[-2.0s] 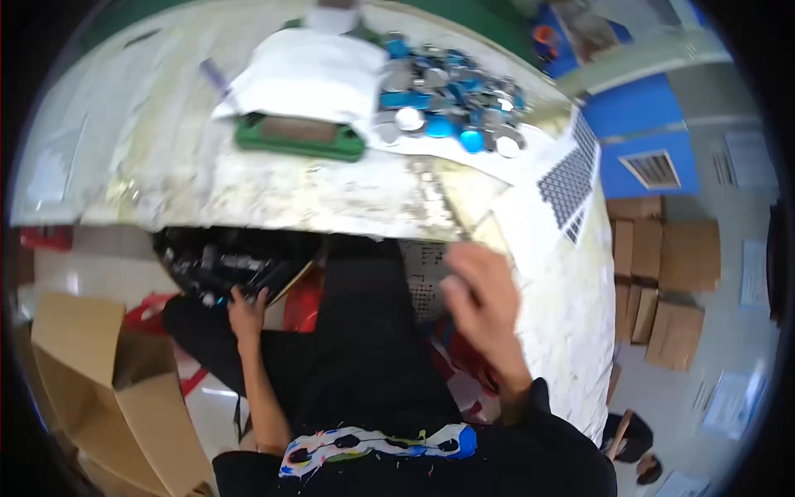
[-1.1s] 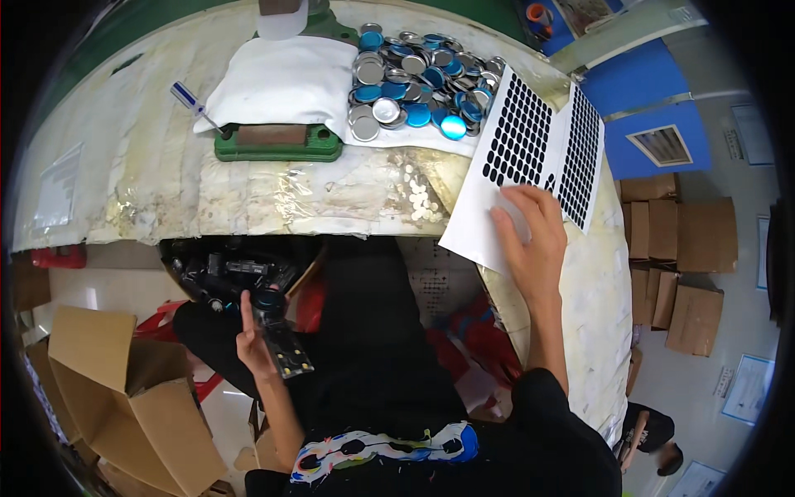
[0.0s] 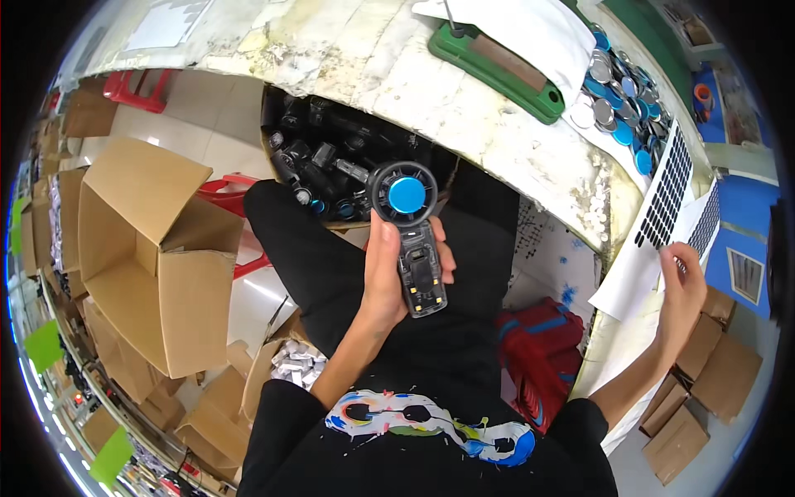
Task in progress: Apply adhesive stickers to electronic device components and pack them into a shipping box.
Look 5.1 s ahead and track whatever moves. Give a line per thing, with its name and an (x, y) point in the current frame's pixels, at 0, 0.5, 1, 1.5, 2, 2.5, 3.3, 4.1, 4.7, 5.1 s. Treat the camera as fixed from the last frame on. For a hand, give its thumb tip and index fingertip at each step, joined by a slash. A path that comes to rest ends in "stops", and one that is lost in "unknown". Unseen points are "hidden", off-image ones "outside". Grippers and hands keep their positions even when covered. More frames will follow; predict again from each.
black handheld fan with blue cap: (414, 236) (381, 241) (373, 244) (372, 245) (364, 238) (225, 274) (127, 314) (122, 321) (116, 233) (117, 220)
small black oval sticker: (665, 250) (418, 259) (402, 255) (387, 251) (371, 246) (239, 284) (134, 318) (130, 328) hidden hidden
left hand: (385, 221)/(419, 207) (362, 253)/(366, 197) (357, 257)/(360, 198) (351, 261)/(370, 201) (356, 238)/(388, 205) (235, 291)/(220, 230) (136, 326)/(121, 291) (136, 341)/(113, 293) (123, 238)/(110, 233) (123, 223)/(111, 219)
right hand: (664, 252)/(665, 253) (422, 266)/(428, 260) (406, 266)/(412, 261) (407, 265)/(414, 258) (464, 230)/(478, 208) (440, 207)/(447, 189) (369, 219)/(369, 205) (386, 228)/(386, 220) (370, 250)/(376, 246) (356, 252)/(362, 248)

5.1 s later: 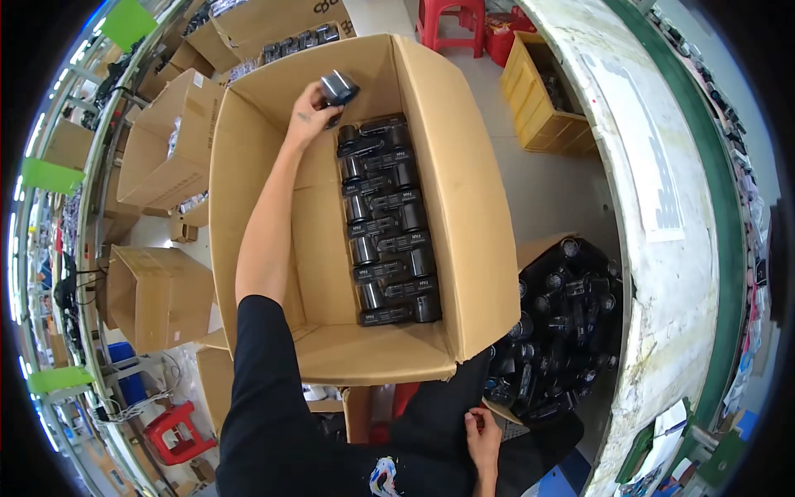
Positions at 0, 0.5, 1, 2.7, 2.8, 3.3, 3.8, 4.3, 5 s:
black handheld fan with blue cap: (334, 96) (336, 110) (353, 119) (346, 101) (348, 100) (379, 109) (360, 91) (304, 196) (307, 234)
left hand: (336, 109)/(332, 86) (326, 114)/(315, 99) (332, 108)/(321, 113) (367, 105)/(334, 89) (368, 104)/(336, 86) (382, 121)/(369, 98) (364, 102)/(354, 84) (317, 188)/(301, 182) (388, 304)/(380, 284)
right hand: (470, 416)/(472, 414) (470, 413)/(472, 413) (469, 413)/(472, 413) (470, 412)/(472, 412) (470, 412)/(472, 412) (470, 412)/(472, 411) (469, 411)/(471, 411) (466, 413)/(469, 410) (491, 415)/(492, 415)

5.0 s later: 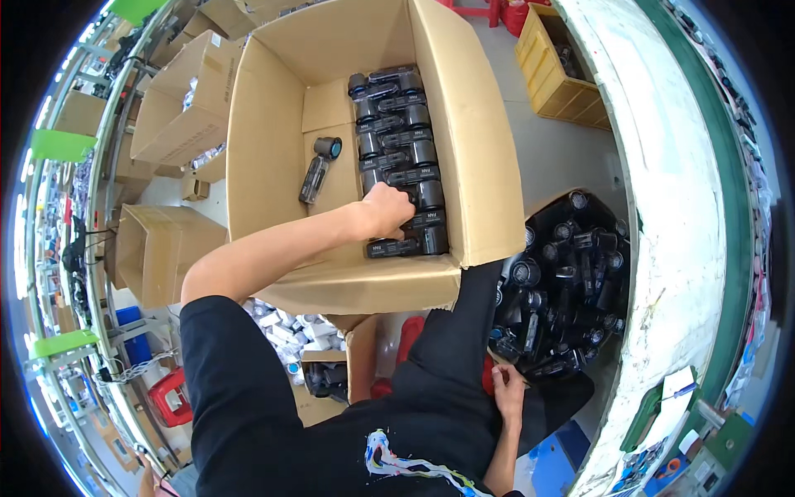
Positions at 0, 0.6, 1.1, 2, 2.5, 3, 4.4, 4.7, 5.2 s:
black handheld fan with blue cap: (407, 246) (420, 245) (419, 243) (422, 229) (425, 229) (407, 219) (415, 229) stops
black handheld fan with blue cap: (422, 221) (422, 221) (422, 221) (422, 221) (422, 221) (422, 221) (408, 205) (402, 203) (410, 206)
left hand: (397, 240)/(391, 220) (393, 252)/(400, 248) (403, 258)/(387, 243) (406, 241)/(390, 227) (404, 245)/(395, 227) (391, 226)/(401, 201) (414, 223)/(406, 204) (388, 218)/(389, 196) (389, 218)/(383, 227)
right hand: (496, 369)/(497, 369) (489, 370)/(491, 370) (489, 368)/(492, 368) (489, 371)/(491, 372) (507, 359)/(508, 357) (446, 292)/(447, 263) unknown

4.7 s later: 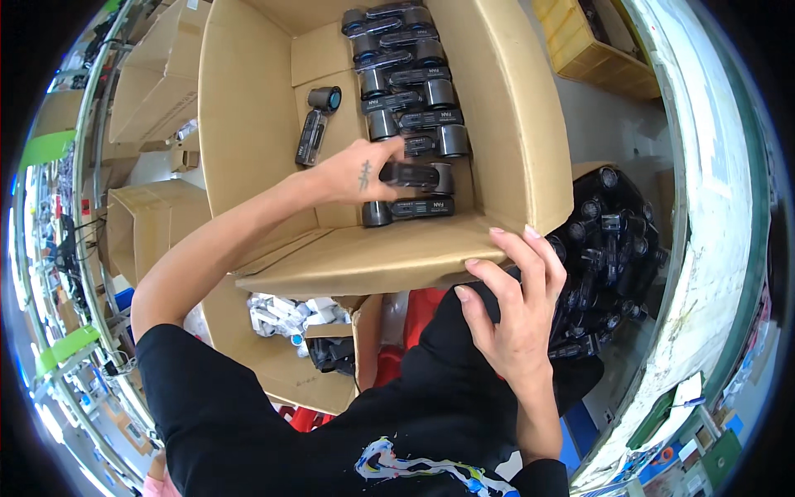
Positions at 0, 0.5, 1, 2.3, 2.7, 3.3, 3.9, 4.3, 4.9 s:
black handheld fan with blue cap: (426, 144) (426, 144) (426, 144) (400, 161) (389, 159) (389, 159) (397, 154) (422, 151) (424, 151)
black handheld fan with blue cap: (415, 121) (415, 121) (415, 121) (415, 121) (416, 122) (422, 101) (414, 125) stops
left hand: (395, 190)/(395, 164) (394, 185)/(388, 195) (397, 162)/(400, 135) (427, 140)/(429, 126) (388, 143)/(374, 107) (402, 129)/(423, 98) (373, 157)/(353, 141) (391, 147)/(370, 127) (382, 108)/(382, 85)

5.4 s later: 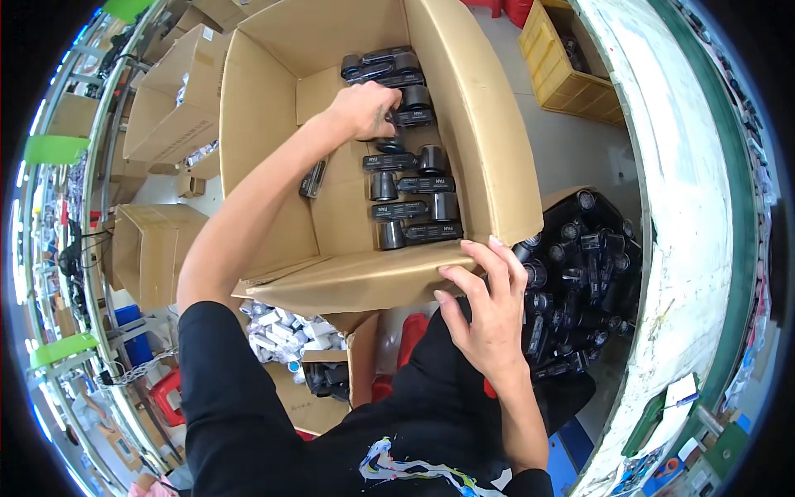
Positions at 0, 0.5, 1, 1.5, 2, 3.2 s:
black handheld fan with blue cap: (412, 118) (414, 124) (384, 118) (366, 117) hidden (388, 120)
black handheld fan with blue cap: (410, 98) (410, 98) (410, 98) (410, 98) (413, 108) (389, 102)
left hand: (388, 132)/(387, 108) (411, 146)/(423, 121) (383, 115)/(379, 108) (331, 133)/(341, 103) (405, 111)/(421, 98) (358, 117)/(351, 99)

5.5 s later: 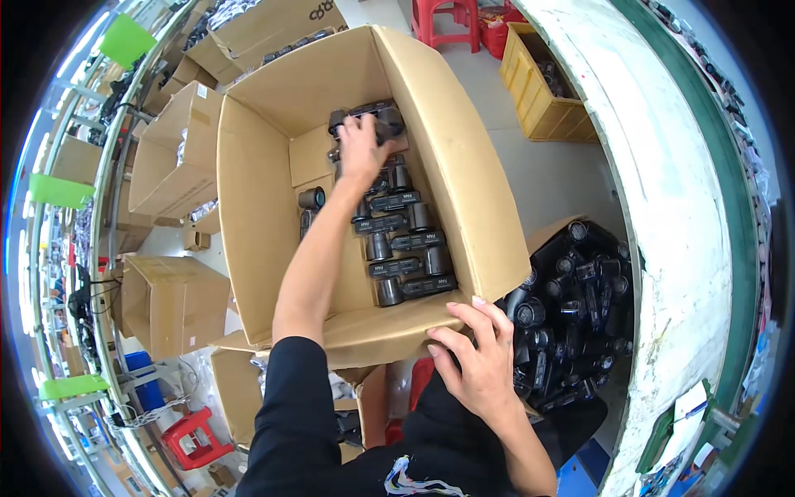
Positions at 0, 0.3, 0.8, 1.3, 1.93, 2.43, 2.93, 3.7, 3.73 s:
black handheld fan with blue cap: (368, 150) (375, 146) (375, 146) (375, 146) (379, 147) stops
black handheld fan with blue cap: (383, 129) (383, 129) (366, 121) (363, 111) (379, 126) stops
left hand: (388, 144)/(372, 121) (364, 124)/(356, 127) (347, 135)/(333, 135) (372, 107)/(364, 90) (368, 160)/(368, 145) (374, 157)/(372, 139) (348, 115)/(335, 135) (371, 107)/(360, 101) (363, 106)/(354, 101)

